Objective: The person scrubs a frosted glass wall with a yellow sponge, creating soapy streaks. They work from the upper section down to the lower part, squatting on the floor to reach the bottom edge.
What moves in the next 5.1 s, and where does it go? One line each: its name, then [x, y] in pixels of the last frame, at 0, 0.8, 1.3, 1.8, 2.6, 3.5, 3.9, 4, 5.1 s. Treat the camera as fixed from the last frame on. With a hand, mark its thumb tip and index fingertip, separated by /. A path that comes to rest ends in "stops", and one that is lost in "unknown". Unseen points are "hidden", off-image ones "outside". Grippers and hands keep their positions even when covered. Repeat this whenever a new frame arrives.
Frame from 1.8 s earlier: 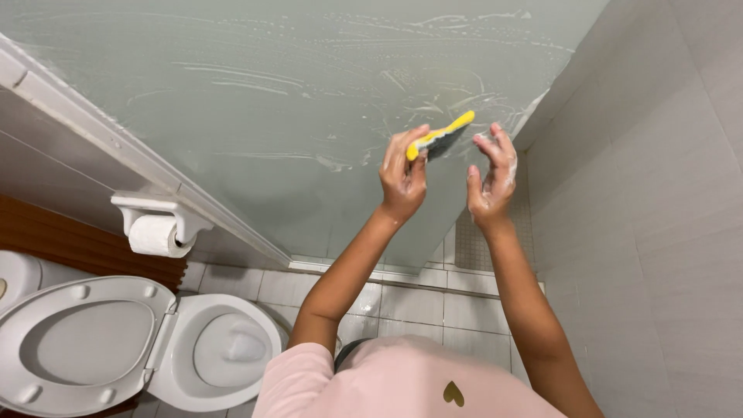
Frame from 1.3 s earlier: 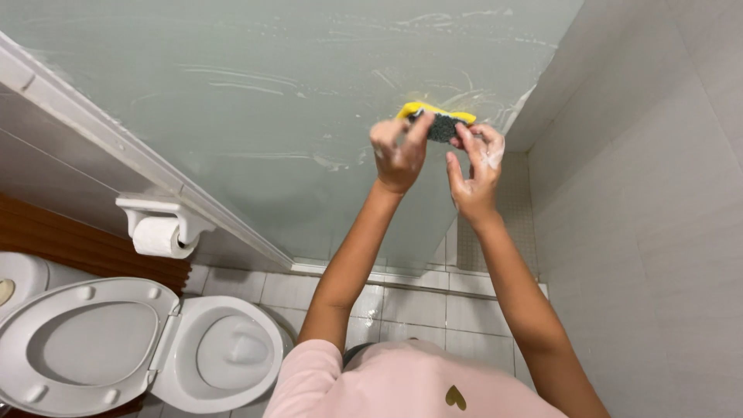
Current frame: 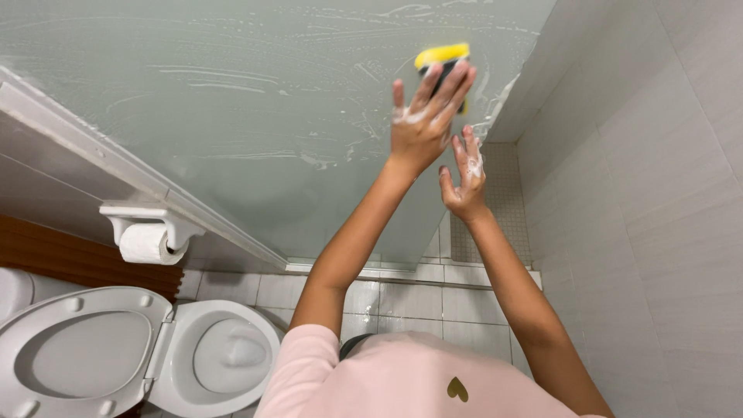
yellow sponge with dark scouring pad: [442, 66] [416, 70] [195, 57] [70, 54] [181, 82] [194, 90] [320, 81] [339, 79] [467, 103]
left hand: [450, 101]/[473, 75] [391, 101]/[428, 80] [242, 97]/[203, 53] [125, 91]/[89, 56] [198, 113]/[192, 85] [228, 109]/[207, 83] [341, 102]/[341, 75] [359, 103]/[362, 75] [487, 124]/[495, 101]
right hand: [447, 167]/[455, 139] [433, 157]/[457, 118] [386, 117]/[420, 86] [355, 102]/[385, 72] [339, 100]/[369, 72] [345, 117]/[386, 94] [375, 148]/[392, 116] [384, 151]/[399, 118] [468, 155]/[491, 125]

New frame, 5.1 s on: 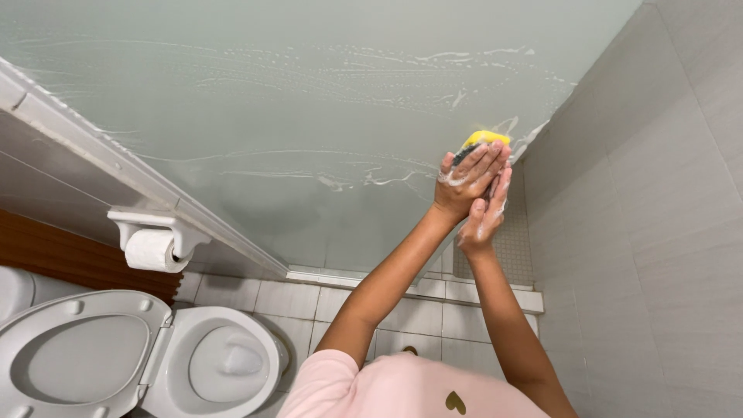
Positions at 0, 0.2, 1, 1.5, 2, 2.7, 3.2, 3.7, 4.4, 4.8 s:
yellow sponge with dark scouring pad: [483, 147] [484, 147] [482, 155] [480, 157] [478, 154] [480, 156] [477, 159] [457, 174] [297, 134] [208, 125]
left hand: [503, 170]/[512, 149] [501, 169]/[514, 149] [489, 179]/[512, 159] [490, 179]/[511, 160] [494, 174]/[509, 158] [495, 176]/[510, 158] [488, 180]/[506, 163] [460, 194]/[477, 180] [310, 158]/[312, 134] [229, 149]/[220, 124]
right hand: [480, 200]/[507, 172] [480, 199]/[507, 169] [481, 197]/[507, 168] [478, 198]/[505, 170] [477, 198]/[503, 171] [477, 198]/[502, 172] [476, 197]/[502, 171] [466, 191]/[500, 164] [361, 171]/[394, 143] [316, 162]/[351, 135]

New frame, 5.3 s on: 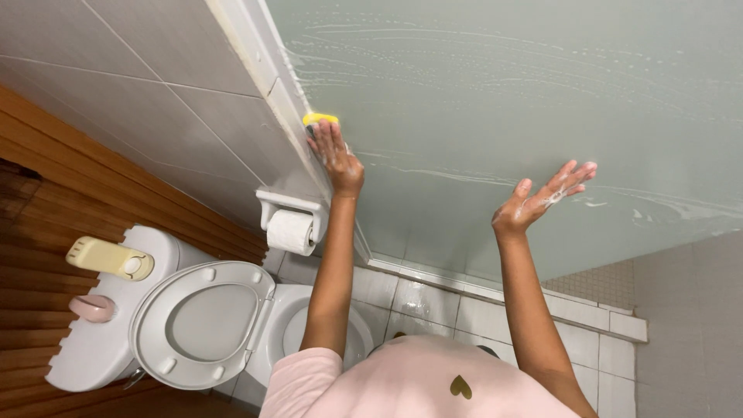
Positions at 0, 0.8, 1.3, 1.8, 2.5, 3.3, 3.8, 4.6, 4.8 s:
yellow sponge with dark scouring pad: [320, 125] [446, 167] [624, 199] [693, 234] [567, 197] [329, 132] [340, 148] [500, 178] [499, 175]
left hand: [342, 146]/[335, 123] [471, 181]/[463, 164] [625, 219]/[654, 204] [679, 248]/[723, 242] [557, 213]/[589, 203] [357, 150]/[342, 130] [372, 158]/[350, 145] [510, 192]/[519, 178] [516, 192]/[518, 178]
right hand: [528, 178]/[576, 160] [566, 221]/[588, 195] [660, 258]/[697, 234] [699, 275]/[740, 254] [609, 230]/[649, 208] [494, 179]/[528, 155] [475, 181]/[503, 157] [509, 218]/[519, 195] [508, 222]/[517, 198]

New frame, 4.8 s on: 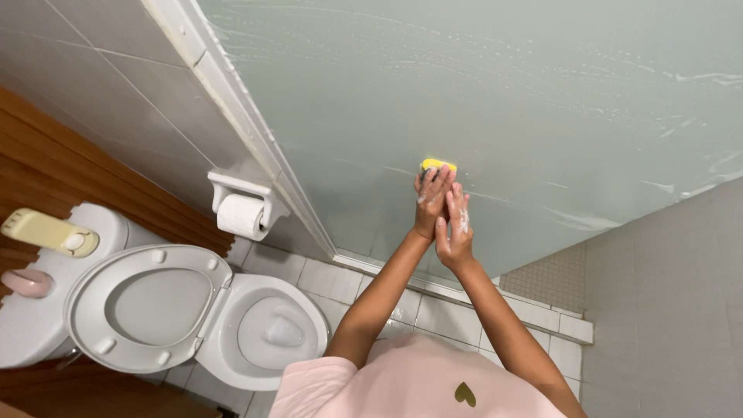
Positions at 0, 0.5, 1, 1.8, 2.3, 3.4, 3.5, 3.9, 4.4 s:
yellow sponge with dark scouring pad: [438, 170] [439, 169] [512, 199] [521, 153] [540, 144] [536, 221] [600, 233] [509, 216] [538, 205]
left hand: [453, 188]/[454, 173] [445, 183]/[437, 165] [507, 210]/[503, 185] [449, 183]/[452, 160] [374, 159]/[350, 135] [382, 171]/[358, 146] [380, 171]/[355, 146] [372, 171]/[347, 149] [458, 199]/[443, 177]
right hand: [440, 216]/[449, 192] [447, 220]/[456, 196] [501, 232]/[518, 207] [537, 151]/[541, 141] [524, 155]/[534, 131] [520, 221]/[539, 213] [576, 233]/[624, 235] [506, 220]/[505, 205] [533, 216]/[536, 194]

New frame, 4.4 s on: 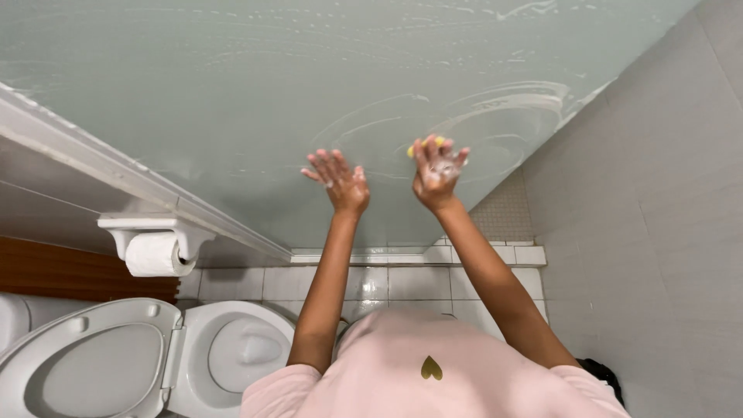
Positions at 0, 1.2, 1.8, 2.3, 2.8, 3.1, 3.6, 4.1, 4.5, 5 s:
yellow sponge with dark scouring pad: [426, 149] [375, 132] [348, 147] [345, 109] [133, 101] [126, 133] [262, 138] [218, 141] [214, 146] [10, 73]
left hand: [357, 167]/[331, 150] [401, 144]/[398, 124] [362, 159]/[364, 141] [355, 127]/[357, 108] [186, 117]/[146, 93] [171, 129]/[126, 122] [280, 149]/[269, 134] [215, 154]/[229, 136] [217, 157]/[215, 136] [43, 101]/outside
right hand: [427, 160]/[419, 139] [465, 143]/[493, 107] [450, 123]/[476, 98] [390, 127]/[416, 103] [391, 124]/[416, 102] [373, 126]/[401, 105] [359, 129]/[390, 108] [357, 129]/[382, 110] [350, 129]/[376, 109] [347, 130]/[377, 109]

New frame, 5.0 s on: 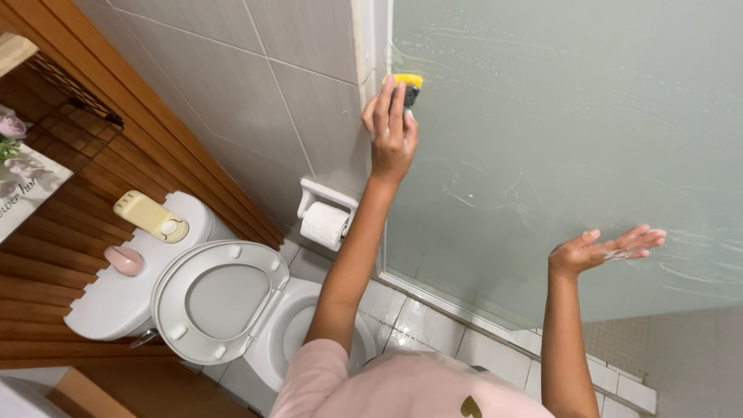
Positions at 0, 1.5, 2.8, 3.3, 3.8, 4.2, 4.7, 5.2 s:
yellow sponge with dark scouring pad: [405, 89] [406, 159] [637, 263] [694, 333] [622, 276] [487, 194] [404, 156] [481, 196]
left hand: [401, 112]/[404, 90] [423, 175]/[413, 156] [659, 288]/[655, 264] [699, 351]/[734, 352] [627, 291]/[640, 278] [515, 211]/[484, 189] [429, 172]/[399, 151] [505, 215]/[486, 191]
right hand: [602, 231]/[649, 229] [576, 241]/[619, 225] [698, 342]/outside [734, 370]/outside [695, 341]/outside [650, 287]/[705, 281] [627, 256]/[681, 255] [618, 288]/[652, 276]

